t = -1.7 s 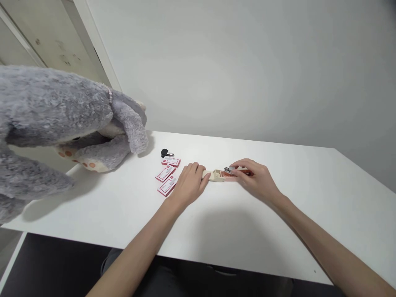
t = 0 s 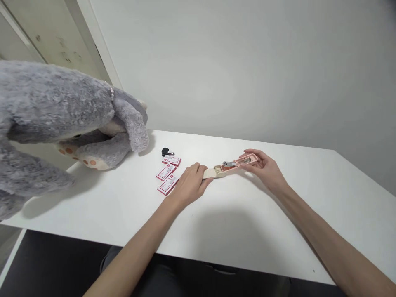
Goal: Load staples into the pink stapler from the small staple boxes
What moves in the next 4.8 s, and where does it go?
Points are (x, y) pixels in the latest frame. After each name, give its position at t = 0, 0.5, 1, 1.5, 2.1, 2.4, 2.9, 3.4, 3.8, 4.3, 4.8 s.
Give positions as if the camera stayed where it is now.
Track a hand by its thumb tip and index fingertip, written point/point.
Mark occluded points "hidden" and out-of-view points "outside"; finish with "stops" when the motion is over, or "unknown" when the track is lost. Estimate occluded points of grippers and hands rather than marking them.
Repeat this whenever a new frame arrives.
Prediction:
pink stapler: (226, 167) (228, 172) (223, 179) (221, 180) (223, 179) (222, 182) (221, 187) stops
red and white staple box: (168, 185) (168, 185) (168, 185) (168, 185) (171, 182) (187, 197) (207, 205) (213, 198) (218, 201) stops
red and white staple box: (166, 172) (166, 172) (166, 172) (166, 172) (166, 172) (166, 172) (166, 172) (166, 172) (169, 171) (183, 189) (210, 189)
left hand: (212, 178)/(208, 175) (216, 185)/(212, 178) (223, 193)/(215, 185) (223, 193)/(214, 185) (184, 199)/(184, 182) (185, 211)/(190, 190) (198, 218)/(208, 205) (210, 206)/(212, 196) (173, 188)/(173, 174) (186, 204)/(189, 180) (218, 209)/(216, 174)
right hand: (241, 164)/(243, 153) (240, 167)/(242, 158) (226, 180)/(220, 171) (221, 184)/(215, 174) (224, 182)/(218, 169) (223, 188)/(215, 171) (223, 184)/(218, 172) (224, 180)/(219, 172) (231, 170)/(221, 170) stops

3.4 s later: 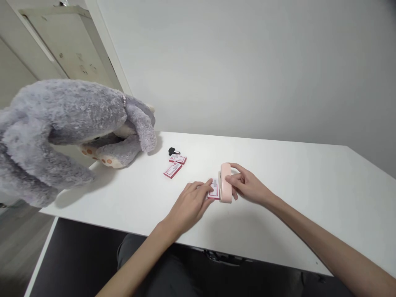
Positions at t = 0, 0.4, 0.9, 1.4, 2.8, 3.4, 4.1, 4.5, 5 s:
red and white staple box: (173, 169) (176, 168) (189, 184) (214, 184) (215, 192) stops
red and white staple box: (178, 158) (178, 158) (178, 158) (178, 158) (214, 180) stops
left hand: (213, 199)/(215, 190) (179, 183)/(179, 170) (191, 197)/(193, 175) (220, 202)/(218, 169) (216, 195)/(212, 160) (216, 200)/(210, 162) (214, 195)/(209, 159) (211, 197)/(208, 162) (212, 197)/(209, 163)
right hand: (226, 175)/(222, 168) (232, 166)/(224, 166) stops

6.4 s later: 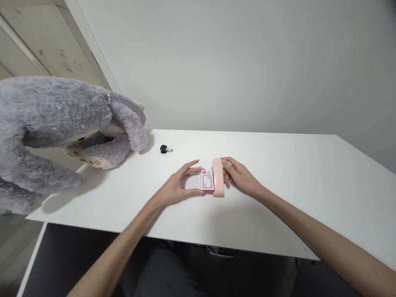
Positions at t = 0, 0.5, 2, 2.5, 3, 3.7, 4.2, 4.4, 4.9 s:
pink stapler: (218, 177) (218, 177) (217, 177) (218, 178) (211, 174) (222, 178) (247, 174) (262, 170) (291, 168)
red and white staple box: (208, 191) (206, 192) (206, 192) (206, 192) (208, 193) (210, 193) (237, 188) (253, 184) (280, 179)
red and white staple box: (207, 189) (206, 190) (206, 190) (206, 190) (208, 190) (210, 190) (237, 185) (253, 182) (280, 176)
red and white staple box: (207, 179) (207, 179) (207, 179) (207, 179) (208, 180) (210, 180) (237, 176) (252, 174) (281, 170)
black-headed keys: (165, 149) (165, 149) (206, 166) (206, 168) (206, 168) (205, 169) (227, 166) (241, 163) (267, 159)
left hand: (204, 194)/(200, 161) (194, 176)/(194, 160) (191, 176)/(206, 161) (186, 170)/(194, 158) (164, 164)/(165, 157) (151, 166)/(154, 162) stops
right hand: (222, 161)/(216, 165) (223, 160)/(216, 165) (222, 160)/(216, 165) (224, 159)/(217, 164) (186, 190)/(178, 182) (182, 174)/(190, 161) (205, 171)/(210, 159) (218, 169)/(222, 157) (244, 161)/(246, 151)

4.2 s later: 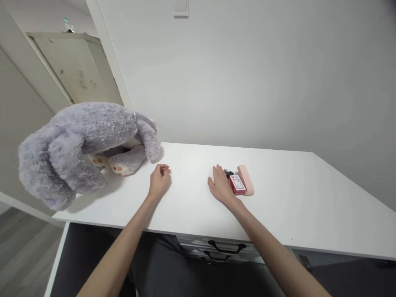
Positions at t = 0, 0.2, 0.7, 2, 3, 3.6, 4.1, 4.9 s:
pink stapler: (246, 180) (258, 177) (280, 176) stops
red and white staple box: (238, 191) (251, 189) (272, 185) stops
red and white staple box: (238, 189) (251, 186) (272, 183) stops
red and white staple box: (238, 181) (250, 180) (273, 177) stops
black-headed keys: (230, 173) (240, 171) (261, 169) stops
left hand: (166, 171)/(168, 168) (167, 171)/(168, 168) (168, 171)/(170, 169) (191, 164)/(194, 165) (200, 167)/(205, 170) stops
right hand: (210, 178)/(214, 168) (221, 177)/(224, 166) (242, 170)/(244, 162) (213, 170)/(215, 162) stops

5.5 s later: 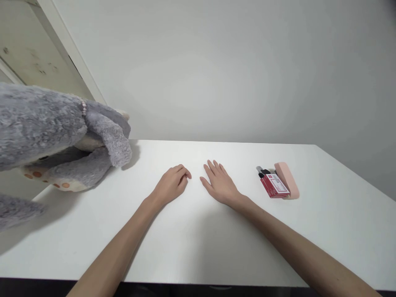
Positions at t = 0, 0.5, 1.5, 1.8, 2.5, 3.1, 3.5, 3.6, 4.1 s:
pink stapler: (287, 180) (287, 180) (287, 180) (287, 180) (287, 180) (287, 180) (287, 180) (281, 178) (260, 172)
red and white staple box: (273, 192) (273, 192) (273, 192) (273, 192) (273, 192) (273, 192) (273, 192) (273, 192) (251, 192)
red and white staple box: (274, 190) (274, 190) (274, 190) (274, 190) (274, 190) (274, 190) (274, 190) (274, 190) (252, 189)
red and white staple box: (277, 183) (277, 183) (277, 183) (277, 183) (277, 183) (277, 183) (277, 183) (277, 183) (254, 181)
black-headed keys: (263, 172) (263, 172) (263, 172) (263, 172) (263, 172) (263, 172) (263, 172) (263, 172) (245, 171)
left hand: (184, 176)/(190, 180) (185, 176)/(191, 180) (184, 176)/(190, 180) (185, 176)/(190, 180) (183, 177)/(189, 180) (183, 187)/(185, 175) (180, 193)/(182, 179) stops

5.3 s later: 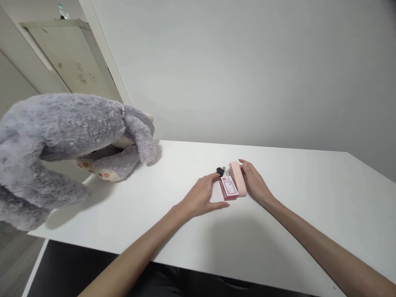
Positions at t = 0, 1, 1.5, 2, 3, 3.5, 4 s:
red and white staple box: (229, 197) (172, 174) (171, 172) (171, 178) (163, 174) (163, 174) (170, 172)
red and white staple box: (229, 194) (177, 171) (181, 172) (181, 175) (174, 172) (179, 177) (179, 177)
red and white staple box: (229, 186) (184, 173) (189, 174) stops
black-headed keys: (221, 171) (221, 171) (221, 171) (221, 171) (221, 171) (201, 163) (189, 163)
left hand: (228, 207)/(222, 177) (180, 179)/(174, 164) (178, 178)/(165, 158) (178, 183)/(178, 169) (205, 182)/(208, 169) (210, 177)/(212, 168) (174, 169)/(171, 163)

